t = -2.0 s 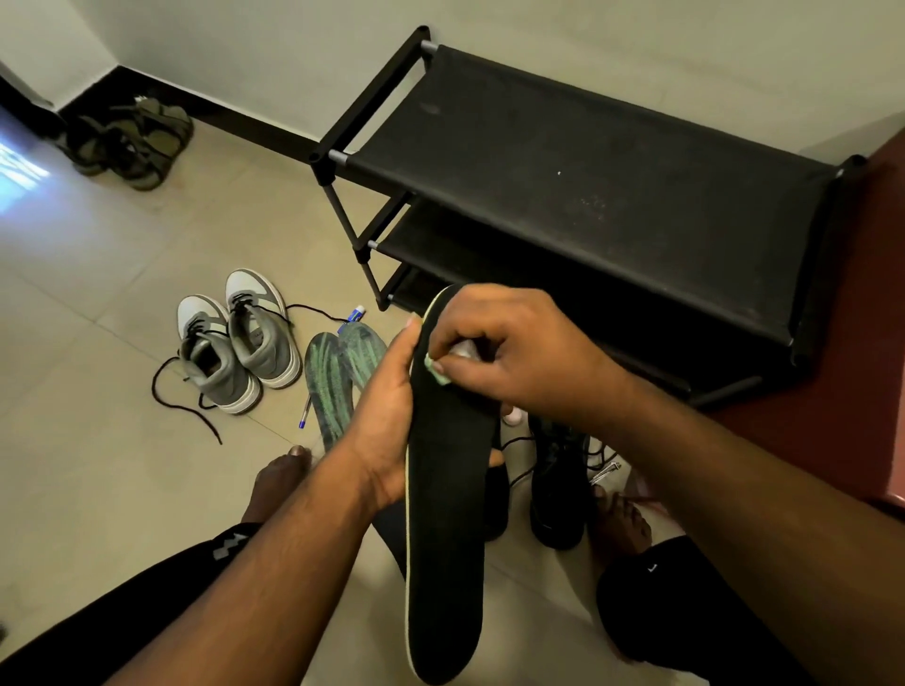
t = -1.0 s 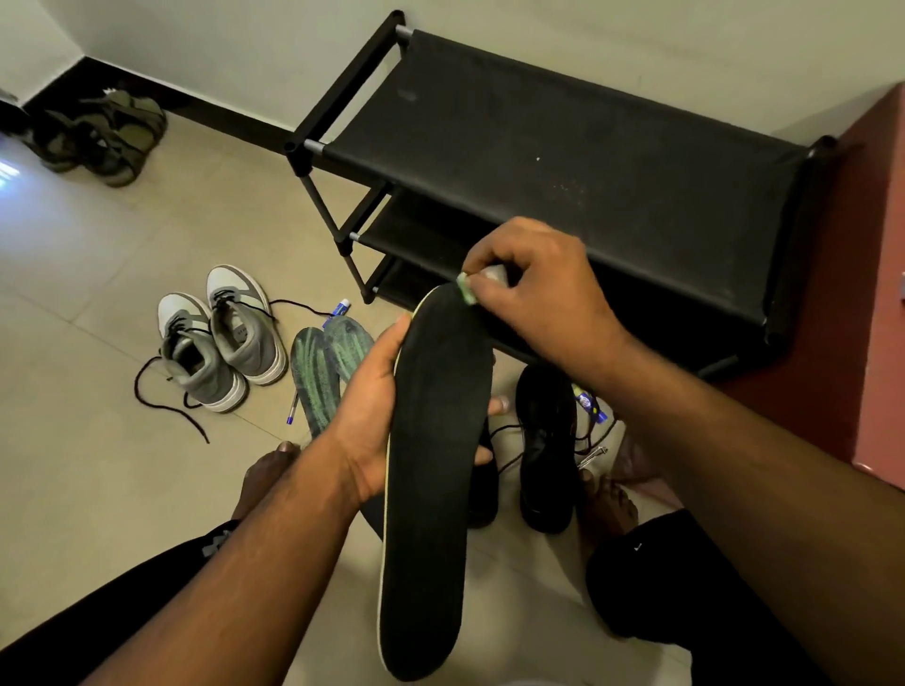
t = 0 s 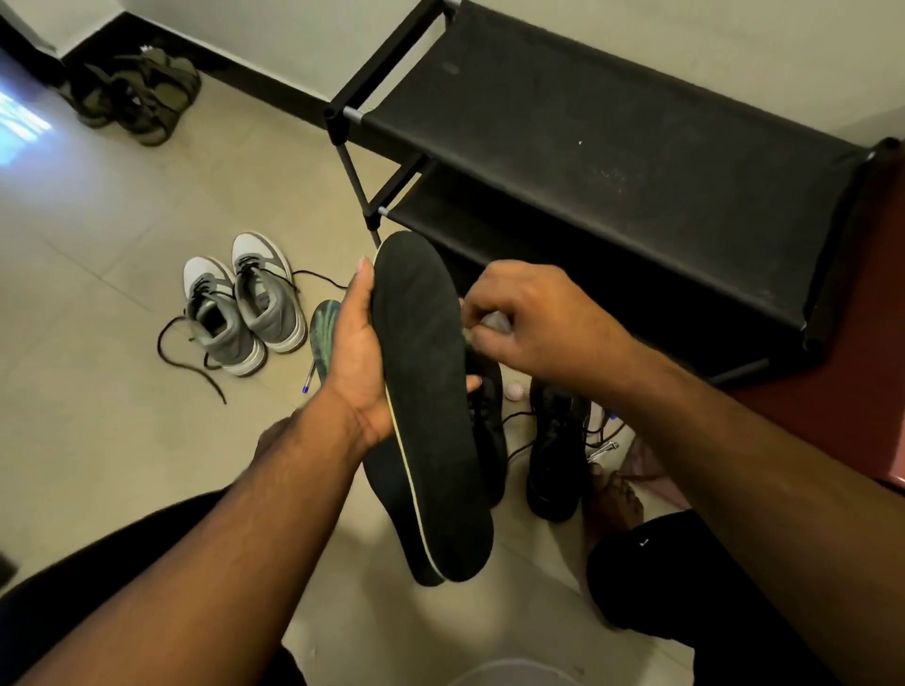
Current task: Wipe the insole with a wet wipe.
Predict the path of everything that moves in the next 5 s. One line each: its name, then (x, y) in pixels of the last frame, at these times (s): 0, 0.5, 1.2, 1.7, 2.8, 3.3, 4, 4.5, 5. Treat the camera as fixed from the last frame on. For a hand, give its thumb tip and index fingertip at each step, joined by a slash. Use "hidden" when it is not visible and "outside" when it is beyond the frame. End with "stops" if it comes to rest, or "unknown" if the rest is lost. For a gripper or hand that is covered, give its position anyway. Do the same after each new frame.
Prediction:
black insole with pale edge: (430, 406) (359, 526) (341, 518) (353, 507) hidden hidden hidden hidden hidden
folded white wet wipe: (488, 325) (473, 401) (409, 500) (457, 394) (561, 240) (569, 196) (541, 218) (527, 210) (498, 229)
green-streaked dark insole: (370, 338) (370, 338) (370, 338) (372, 349) (463, 343) (492, 277) (451, 382) (461, 393) (459, 391)
left hand: (369, 261)/(458, 288) (358, 411)/(394, 435) (329, 470)/(332, 496) (405, 379)/(362, 372) (495, 426)/(409, 292) (513, 385)/(471, 260) (425, 226)/(524, 275) (450, 240)/(548, 297) (477, 214)/(577, 281)
right hand: (466, 325)/(465, 329) (468, 402)/(466, 405) (409, 495)/(405, 499) (456, 388)/(463, 384) (540, 252)/(571, 227) (553, 204)/(576, 189) (526, 218)/(548, 202) (530, 209)/(510, 187) (505, 223)/(503, 218)

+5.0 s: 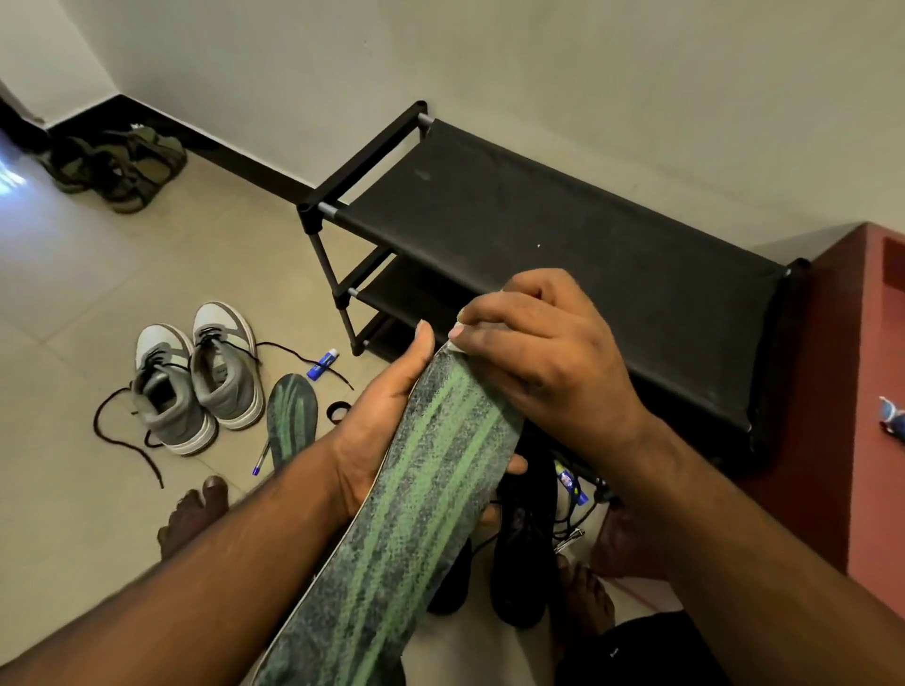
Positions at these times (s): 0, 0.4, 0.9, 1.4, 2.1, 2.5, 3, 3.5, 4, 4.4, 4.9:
folded white wet wipe: (455, 337) (463, 330) (471, 329) (466, 339) (454, 345) (480, 320) (457, 341) (437, 356) (479, 333) (412, 390) (478, 327)
green-streaked dark insole: (406, 516) (417, 510) (388, 504) (382, 496) (363, 479) (392, 499) (407, 518) (399, 511) (414, 512) (380, 509) (405, 505)
left hand: (435, 322)/(533, 386) (447, 327)/(529, 383) (407, 331)/(493, 398) (389, 324)/(467, 375) (360, 298)/(435, 356) (412, 327)/(481, 388) (430, 331)/(496, 380) (404, 324)/(475, 385) (429, 334)/(495, 386) (396, 332)/(456, 382) (402, 332)/(481, 381)
right hand: (462, 332)/(461, 327) (468, 331)/(466, 328) (475, 333)/(471, 326) (473, 342)/(460, 331) (454, 343)/(442, 330) (479, 320)/(465, 307) (455, 337)/(441, 325) (429, 362)/(414, 345) (478, 329)/(463, 317) (420, 389)/(403, 380) (482, 330)/(469, 318)

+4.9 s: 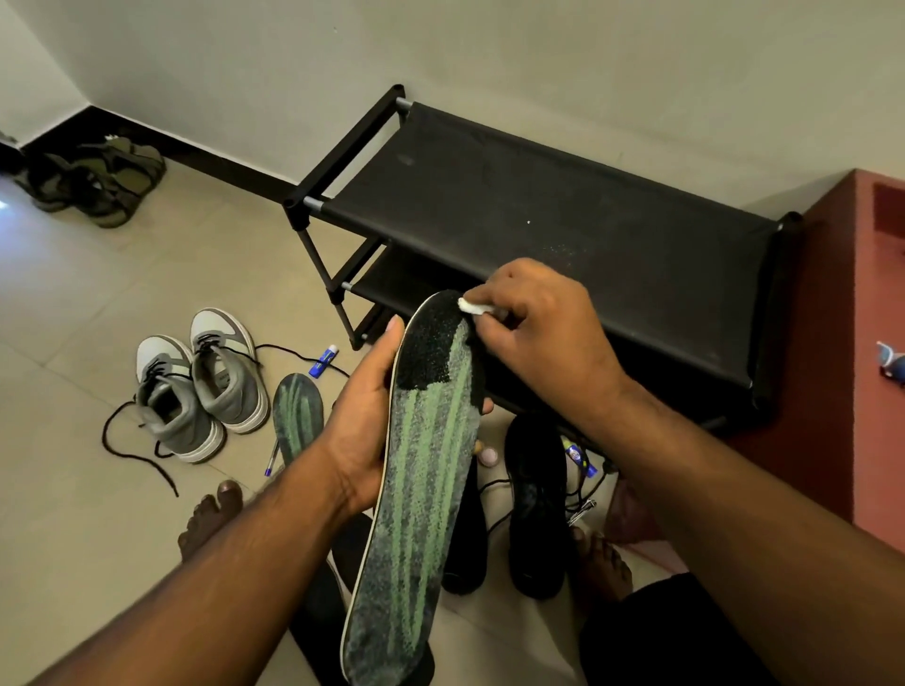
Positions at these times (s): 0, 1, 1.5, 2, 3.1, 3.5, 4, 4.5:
folded white wet wipe: (477, 307) (488, 299) (447, 355) (420, 370) (492, 301) (492, 303) (476, 316) (460, 331)
green-streaked dark insole: (421, 484) (413, 475) (402, 477) (405, 478) (417, 486) (420, 481) (415, 475) (412, 474)
left hand: (403, 317)/(484, 359) (408, 320)/(477, 368) (393, 313)/(472, 361) (399, 319)/(484, 384) (420, 333)/(485, 383) (412, 325)/(482, 382) (410, 320)/(478, 377) (397, 314)/(479, 360)
right hand: (481, 310)/(467, 298) (485, 306)/(473, 298) (440, 361)/(427, 355) (408, 379)/(404, 373) (479, 301)/(485, 295) (483, 305)/(486, 297) (465, 318)/(470, 315) (451, 337)/(442, 326)

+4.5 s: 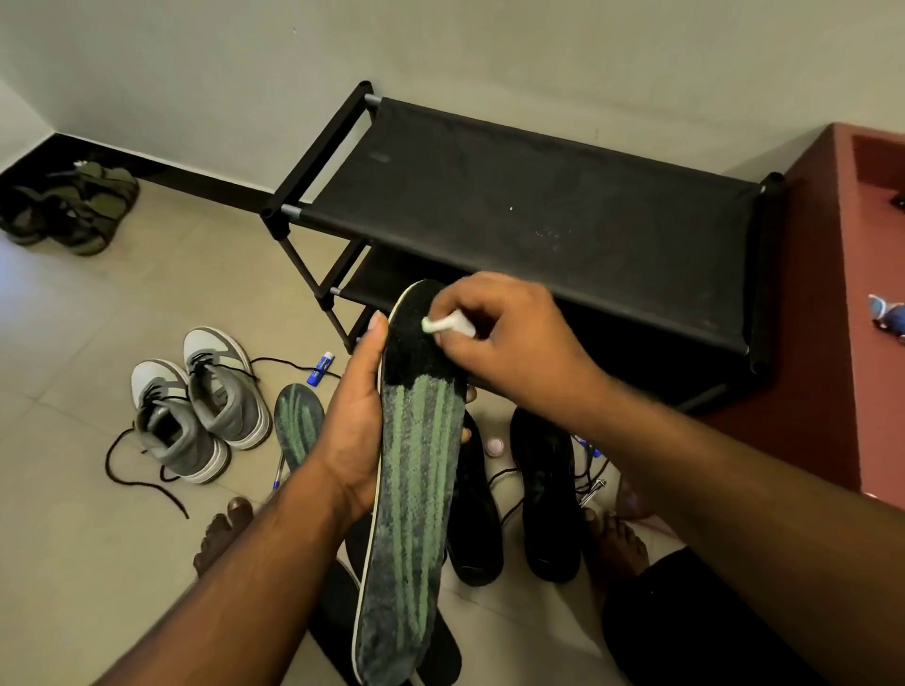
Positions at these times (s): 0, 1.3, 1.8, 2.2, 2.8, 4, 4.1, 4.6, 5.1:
folded white wet wipe: (450, 325) (466, 352) (460, 390) (459, 353) (453, 419) (454, 350) (453, 359) (449, 358) (462, 363)
green-streaked dark insole: (416, 474) (419, 477) (418, 461) (432, 448) (418, 439) (446, 453) (446, 449) (450, 450) (455, 454)
left hand: (385, 315)/(472, 352) (361, 313)/(460, 352) (361, 313)/(452, 338) (367, 320)/(469, 347) (347, 316)/(454, 341) (378, 333)/(474, 356) (377, 330)/(473, 351) (383, 331)/(481, 354) (394, 334)/(487, 354)
right hand: (442, 332)/(431, 322) (455, 364)/(442, 357) (450, 405)/(434, 402) (449, 361)/(437, 355) (442, 434)/(428, 429) (444, 355)/(437, 351) (444, 371)/(432, 365) (440, 369)/(428, 362) (449, 376)/(440, 369)

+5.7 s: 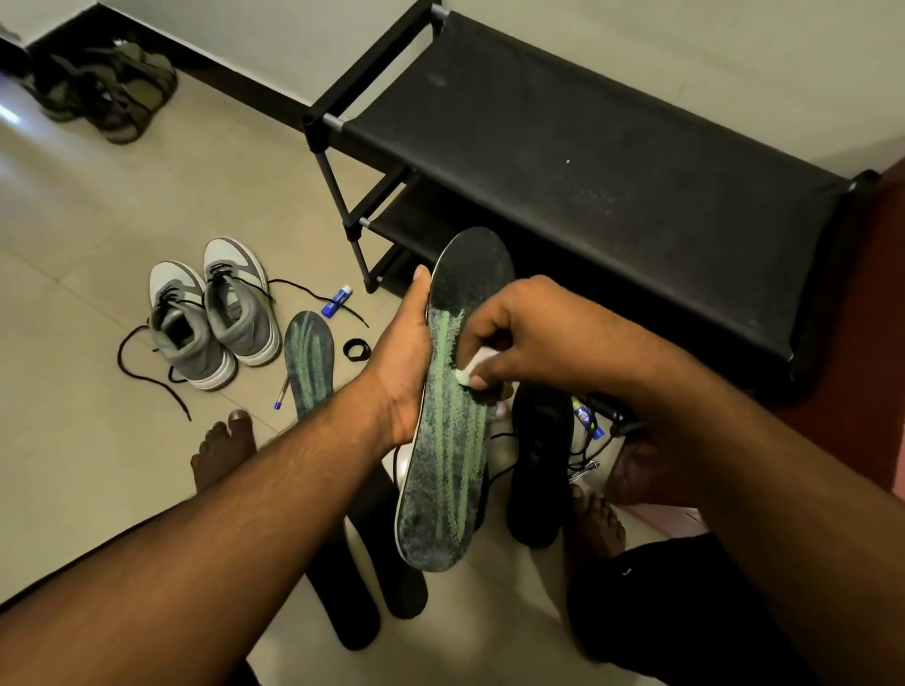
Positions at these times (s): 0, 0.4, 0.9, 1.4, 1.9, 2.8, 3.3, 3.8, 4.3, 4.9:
folded white wet wipe: (474, 371) (478, 328) (459, 346) (456, 357) (455, 339) (495, 275) (495, 273) (496, 259) (500, 215) (480, 243)
green-streaked dark insole: (455, 399) (455, 396) (453, 400) (450, 396) (447, 388) (464, 362) (470, 341) (469, 318) (476, 243) (471, 227)
left hand: (434, 265)/(513, 305) (448, 272)/(518, 313) (454, 281)/(521, 330) (445, 277)/(506, 320) (439, 270)/(505, 323) (456, 279)/(506, 305) (458, 274)/(508, 297) (457, 265)/(509, 280) (457, 197)/(504, 218) (448, 191)/(497, 208)
right hand: (464, 383)/(456, 371) (463, 345)/(453, 329) (448, 359)/(432, 344) (445, 375)/(434, 360) (443, 361)/(433, 340) (477, 279)/(484, 272) (480, 278)/(484, 272) (482, 263)/(486, 255) (485, 223)/(486, 214) (468, 248)/(467, 240)

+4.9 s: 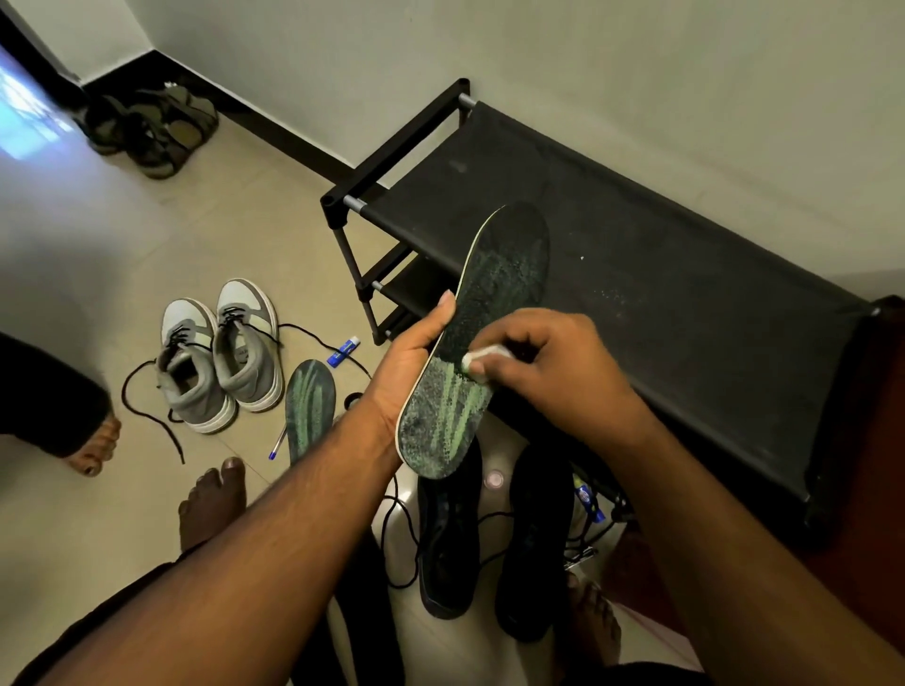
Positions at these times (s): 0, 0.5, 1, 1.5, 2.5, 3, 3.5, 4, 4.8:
folded white wet wipe: (485, 358) (521, 322) (512, 358) (522, 339) (521, 348) (495, 388) (477, 387) (464, 398) (432, 449)
green-streaked dark insole: (478, 337) (484, 325) (491, 316) (497, 312) (500, 312) (480, 302) (455, 310) (450, 351) (433, 354)
left hand: (458, 299)/(506, 320) (463, 301)/(508, 302) (476, 294)/(515, 294) (478, 290)/(525, 299) (476, 292)/(527, 301) (457, 277)/(525, 295) (427, 288)/(498, 305) (423, 324)/(488, 344) (408, 343)/(469, 371)
right hand: (472, 362)/(472, 354) (506, 328)/(506, 322) (495, 373)/(493, 361) (506, 345)/(506, 339) (505, 362)/(504, 348) (483, 408)/(480, 392) (462, 399)/(461, 386) (450, 411)/(444, 398) (418, 465)/(410, 449)

